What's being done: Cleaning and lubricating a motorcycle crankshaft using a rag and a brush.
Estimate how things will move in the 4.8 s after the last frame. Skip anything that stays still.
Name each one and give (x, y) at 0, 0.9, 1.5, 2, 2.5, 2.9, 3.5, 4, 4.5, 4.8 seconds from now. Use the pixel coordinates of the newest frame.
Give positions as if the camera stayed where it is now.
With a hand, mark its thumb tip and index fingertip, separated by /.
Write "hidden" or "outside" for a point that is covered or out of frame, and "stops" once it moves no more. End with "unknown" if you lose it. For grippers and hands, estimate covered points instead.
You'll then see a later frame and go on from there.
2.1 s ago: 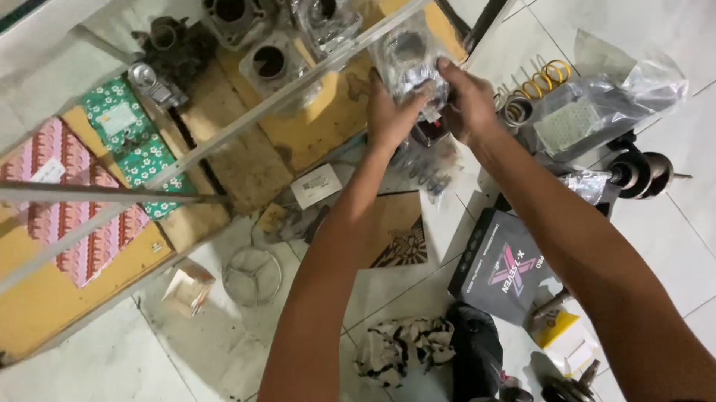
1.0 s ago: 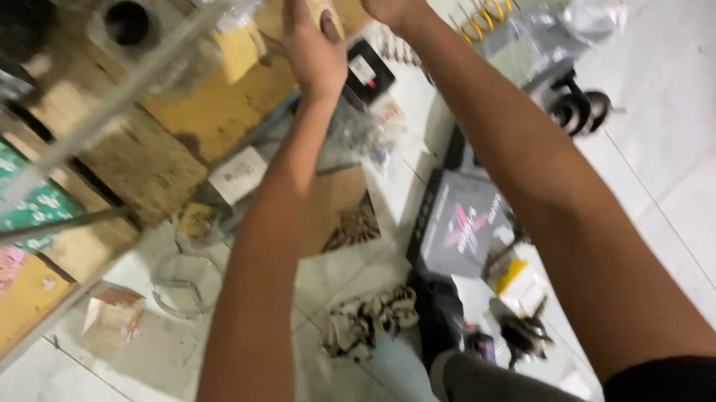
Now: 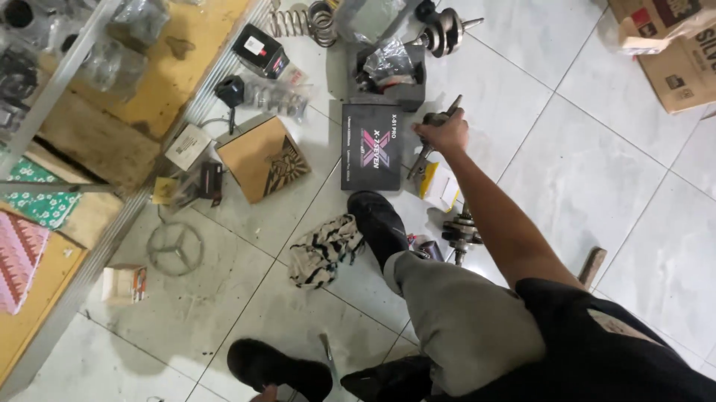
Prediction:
steel crankshaft with bearing: (436, 128) outside outside outside outside outside outside outside outside outside
small thin-handled brush: (328, 355) hidden hidden hidden (249, 180) (245, 351) (346, 314) (355, 257) (430, 357) (428, 366)
left hand: (308, 394)/(305, 381) outside/(290, 353) outside outside outside outside outside outside outside outside
right hand: (415, 130)/(452, 119) (341, 378)/(240, 292) (332, 254)/(336, 249) (338, 291)/(337, 286) (265, 310)/(267, 303) outside outside outside outside outside

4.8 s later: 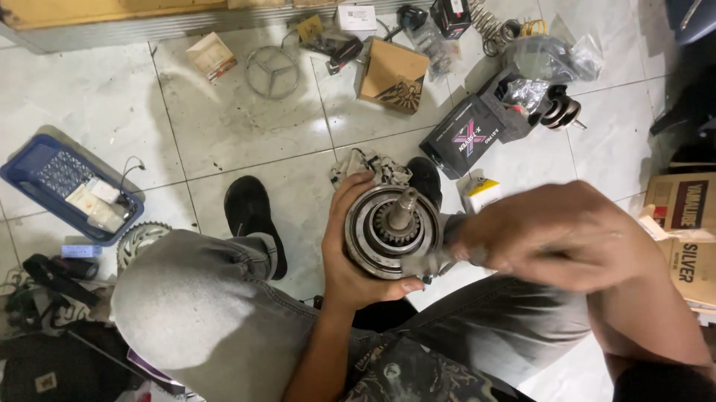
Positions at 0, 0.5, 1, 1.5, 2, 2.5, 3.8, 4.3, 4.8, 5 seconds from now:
steel crankshaft with bearing: (393, 231) (396, 231) (398, 232) (401, 232) (413, 243) (417, 245) (414, 239) (417, 236) (408, 235) (408, 235)
small thin-handled brush: (464, 255) (487, 246) (508, 200) (500, 190) (493, 192) (490, 206) (458, 234) (476, 213) (495, 243) (501, 267)
left hand: (420, 283)/(372, 186) (429, 283)/(373, 192) (432, 278)/(375, 194) (437, 271)/(377, 192) (448, 281)/(384, 202) (453, 280)/(398, 209) (454, 274)/(391, 202) (451, 272)/(392, 202) (449, 265)/(385, 199) (450, 270)/(383, 199)
right hand: (498, 247)/(490, 250) (500, 242)/(493, 246) (511, 223)/(505, 225) (508, 213)/(494, 204) (507, 202)/(493, 196) (484, 222)/(478, 221) (459, 233)/(453, 235) (459, 237)/(452, 235) (463, 273)/(451, 262) (469, 292)/(457, 285)

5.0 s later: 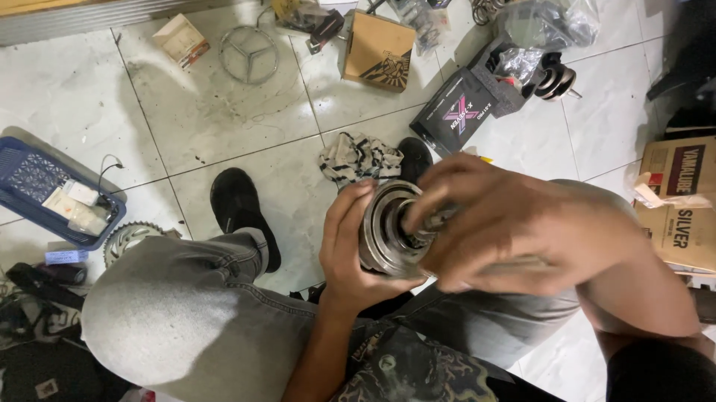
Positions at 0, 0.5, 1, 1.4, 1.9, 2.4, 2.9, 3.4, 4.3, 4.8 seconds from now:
steel crankshaft with bearing: (395, 229) (379, 222) (370, 221) (375, 219) (377, 220) (393, 234) (405, 242) (392, 225) (372, 214) (369, 211)
small thin-handled brush: (492, 266) (514, 237) (472, 241) (486, 197) (483, 188) (503, 179) (509, 182) (532, 222) (478, 201) (476, 199)
left hand: (440, 263)/(368, 193) (421, 245)/(345, 192) (415, 240)/(334, 194) (416, 240)/(341, 195) (419, 242)/(345, 194) (431, 268)/(363, 195) (440, 281)/(377, 203) (430, 259)/(361, 189) (412, 247)/(345, 178) (411, 238)/(338, 178)
right hand: (458, 292)/(446, 286) (498, 253)/(484, 243) (473, 234)/(461, 233) (479, 215)/(465, 213) (477, 209)/(465, 211) (491, 203)/(480, 204) (494, 201)/(477, 199) (536, 234)/(526, 235) (475, 208)/(464, 202) (479, 215)/(465, 210)

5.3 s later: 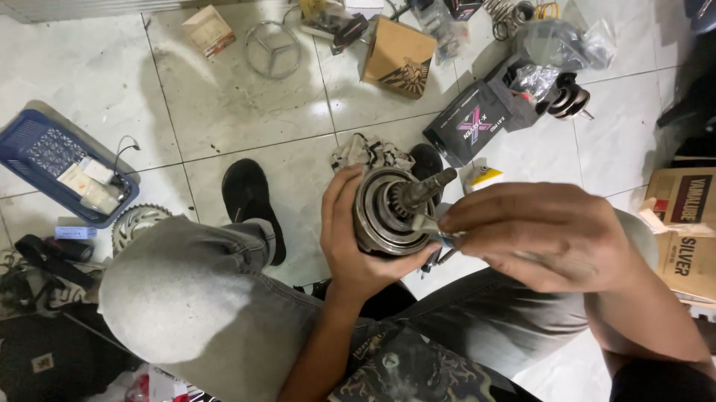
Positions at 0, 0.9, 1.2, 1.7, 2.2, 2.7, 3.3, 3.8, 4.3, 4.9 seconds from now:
steel crankshaft with bearing: (395, 210) (400, 217) (402, 218) (415, 228) (410, 222) (381, 203) (390, 218) (392, 224) (378, 220) (373, 215)
small thin-handled brush: (453, 237) (445, 247) (440, 231) (493, 159) (490, 137) (467, 159) (486, 186) (501, 196) (470, 200) (476, 184)
left hand: (432, 240)/(363, 178) (433, 241)/(379, 183) (439, 244)/(382, 185) (448, 263)/(400, 190) (444, 255)/(392, 183) (416, 231)/(349, 170) (407, 264)/(372, 173) (401, 279)/(384, 174) (358, 260)/(372, 168) (361, 263)/(360, 162)
right hand: (471, 255)/(461, 248) (482, 292)/(475, 278) (488, 286)/(486, 275) (486, 186)/(491, 166) (487, 141)/(494, 128) (480, 203)/(486, 200) (493, 199)/(496, 196) (509, 217)/(507, 199) (478, 210)/(480, 210) (474, 202)/(480, 204)

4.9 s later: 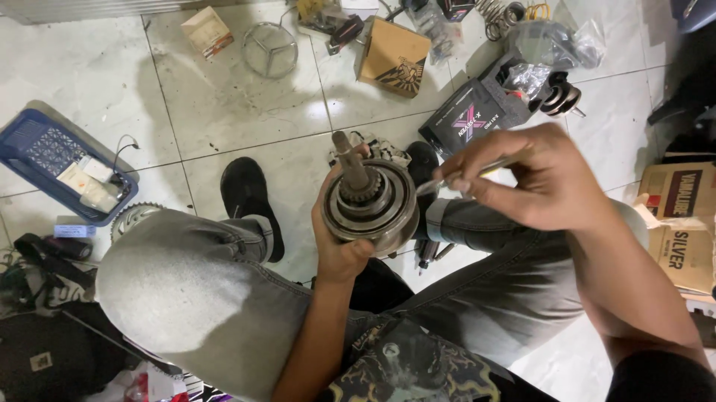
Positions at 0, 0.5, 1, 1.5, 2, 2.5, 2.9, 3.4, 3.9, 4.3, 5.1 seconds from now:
small thin-handled brush: (470, 173) (456, 196) (459, 199) (454, 206) (455, 195) (449, 195) (453, 161) (443, 207) (456, 168) (456, 190) (469, 160)
left hand: (359, 250)/(357, 156) (356, 241)/(355, 154) (355, 235)/(356, 156) (354, 228)/(356, 157) (354, 223)/(356, 159) (352, 223)/(357, 159) (362, 238)/(359, 157) (345, 237)/(363, 165) (329, 232)/(363, 167) (324, 221)/(357, 167) (344, 242)/(361, 163)
right hand: (468, 191)/(474, 191) (462, 195)/(467, 192) (456, 193)/(459, 193) (454, 199)/(460, 198) (450, 188)/(456, 190) (446, 193)/(452, 193) (462, 178)/(461, 177) (453, 206)/(458, 206) (459, 180)/(465, 175) (454, 182)/(461, 182) (470, 190)/(464, 189)

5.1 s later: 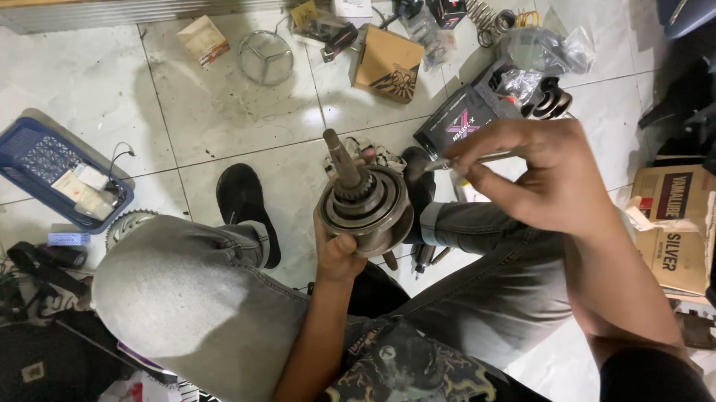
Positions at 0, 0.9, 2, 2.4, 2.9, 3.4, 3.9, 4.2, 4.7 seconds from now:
steel crankshaft with bearing: (366, 210) (348, 192) (356, 191) (354, 187) (357, 191) stops
small thin-handled brush: (468, 161) (414, 203) (415, 198) (416, 164) (416, 181) (411, 204) (419, 181) (428, 185) (425, 179)
left hand: (344, 242)/(361, 165) (298, 210)/(358, 152) (312, 201)/(354, 154) (309, 197)/(348, 155) (313, 198)/(353, 156) (315, 198)/(354, 158) (316, 199)/(360, 160) (317, 201)/(361, 162) (316, 203)/(364, 164)
right hand: (469, 190)/(463, 189) (428, 210)/(422, 207) (416, 199)/(408, 195) (428, 186)/(415, 188) (424, 193)/(411, 192) (422, 213)/(414, 213) (429, 219)/(429, 222) (426, 218)/(418, 221) (440, 208)/(429, 217)

